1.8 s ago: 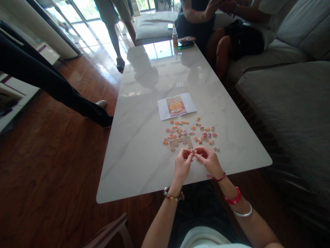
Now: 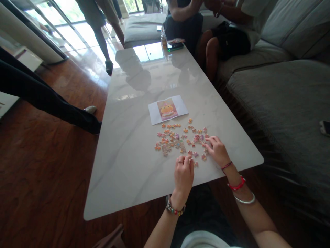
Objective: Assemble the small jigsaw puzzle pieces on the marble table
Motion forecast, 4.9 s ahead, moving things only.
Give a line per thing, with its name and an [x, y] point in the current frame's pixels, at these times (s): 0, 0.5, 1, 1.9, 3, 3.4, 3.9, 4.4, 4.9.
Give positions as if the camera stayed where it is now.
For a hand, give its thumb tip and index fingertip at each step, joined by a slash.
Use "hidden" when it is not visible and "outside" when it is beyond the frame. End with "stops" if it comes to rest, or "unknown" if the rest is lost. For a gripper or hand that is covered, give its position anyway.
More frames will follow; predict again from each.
beige puzzle piece: [204, 144] [206, 144] [200, 144] [200, 148] [183, 161] [176, 162] [169, 153] stops
left hand: [192, 162]/[192, 158] [182, 163]/[183, 159] [181, 163]/[183, 159] [182, 163]/[183, 159] [182, 162]/[182, 159] [174, 164]/[174, 160] [162, 163]/[162, 157] [166, 164]/[167, 155] [167, 164]/[168, 153]
right hand: [206, 144]/[205, 142] [208, 144]/[207, 144] [201, 144]/[201, 145] [202, 150]/[201, 150] [185, 164]/[185, 163] [178, 165]/[178, 164] [173, 155]/[171, 155] [172, 152]/[170, 154] [173, 152]/[171, 155]

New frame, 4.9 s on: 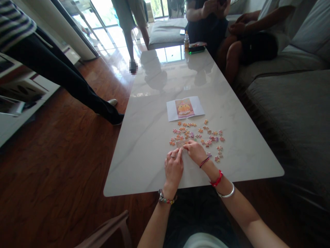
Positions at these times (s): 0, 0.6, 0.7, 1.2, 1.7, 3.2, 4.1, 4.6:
left hand: [181, 158]/[183, 149] [181, 158]/[183, 149] [180, 158]/[183, 149] [180, 159]/[182, 148] [178, 151]/[181, 149] [185, 158]/[187, 156] [204, 162]/[204, 157] [202, 165]/[202, 162]
right hand: [187, 148]/[184, 151] [187, 150]/[185, 151] [188, 151]/[185, 150] [186, 149]/[185, 148] [216, 148]/[215, 147] [224, 130]/[221, 127] [217, 162]/[214, 157] [214, 163]/[213, 162]

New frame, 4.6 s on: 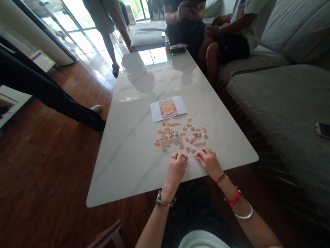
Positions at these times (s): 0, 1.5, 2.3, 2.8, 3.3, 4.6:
pink-purple puzzle piece: [184, 158] [182, 150] [179, 150] [176, 148] [179, 150] [184, 150]
left hand: [186, 161]/[186, 158] [182, 153]/[180, 150] [178, 153]/[178, 149] [176, 151]/[176, 148] [178, 153]/[177, 149] [183, 152]/[184, 151]
right hand: [197, 158]/[197, 157] [184, 151]/[183, 151] [182, 151]/[180, 150] [180, 150]/[179, 148] [178, 149]/[180, 149] [187, 154]/[185, 148]

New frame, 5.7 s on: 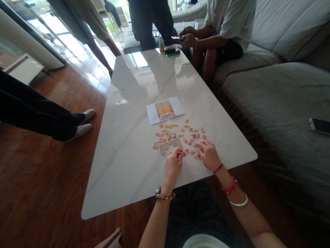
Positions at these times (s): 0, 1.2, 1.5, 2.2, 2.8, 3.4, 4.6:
pink-purple puzzle piece: [182, 154] [176, 141] [170, 118] [168, 118] [176, 158] [164, 170] [167, 154]
purple puzzle piece: hidden hidden hidden hidden [192, 138] [197, 136] [180, 167]
left hand: [182, 155]/[184, 154] [177, 144]/[177, 141] [171, 118]/[170, 120] [169, 120]/[168, 121] [178, 159]/[179, 158] [167, 172]/[169, 170] [166, 152]/[168, 153]
right hand: [197, 149]/[194, 145] [177, 140]/[177, 141] [170, 118]/[171, 119] [169, 119]/[170, 120] [189, 153]/[188, 155] [198, 137]/[198, 136] [193, 136]/[193, 137]

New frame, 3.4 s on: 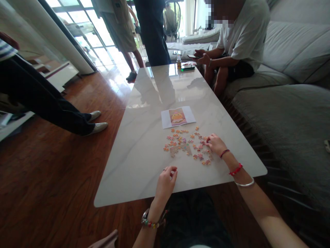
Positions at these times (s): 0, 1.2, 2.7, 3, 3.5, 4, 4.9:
pink-purple puzzle piece: [174, 170] [178, 155] [177, 169] [176, 171] [175, 171] stops
purple puzzle piece: [206, 143] [189, 169] [183, 170] stops
purple puzzle piece: hidden [202, 141] hidden hidden [190, 170] stops
left hand: [176, 172]/[177, 171] [177, 154]/[179, 154] [176, 171]/[179, 171] [177, 172]/[174, 175] [174, 171]/[178, 170] [177, 176]/[175, 173] [176, 166]/[176, 163]
right hand: [207, 144]/[207, 143] [202, 143]/[202, 143] [185, 171]/[183, 171] [184, 172]/[184, 172] [192, 172]/[189, 170] [192, 171]/[191, 172] [201, 160]/[203, 159]

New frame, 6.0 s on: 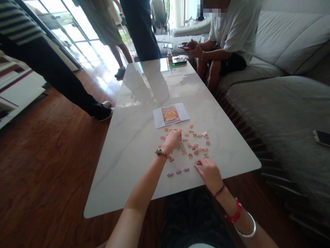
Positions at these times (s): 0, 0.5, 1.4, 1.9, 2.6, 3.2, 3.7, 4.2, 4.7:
mauve puzzle piece: [197, 163] [192, 164] [198, 164] [181, 167] [190, 170] [190, 168] stops
lilac puzzle piece: [180, 138] [189, 159] [195, 164] [177, 169] [182, 169] [181, 166] [186, 166] stops
left hand: [185, 132]/[183, 129] [192, 167]/[189, 159] [196, 167]/[195, 162] [177, 172]/[175, 170] [181, 174]/[182, 171] [182, 176]/[181, 170] [185, 167]/[185, 166] [186, 169]/[186, 166] [179, 170]/[186, 165]
right hand: [197, 164]/[198, 165] [194, 168]/[192, 164] [200, 165]/[198, 165] [182, 167]/[180, 167] [191, 171]/[190, 170] [191, 168]/[190, 168] [191, 166]/[190, 166] [190, 167]/[188, 168] [201, 167]/[196, 162]

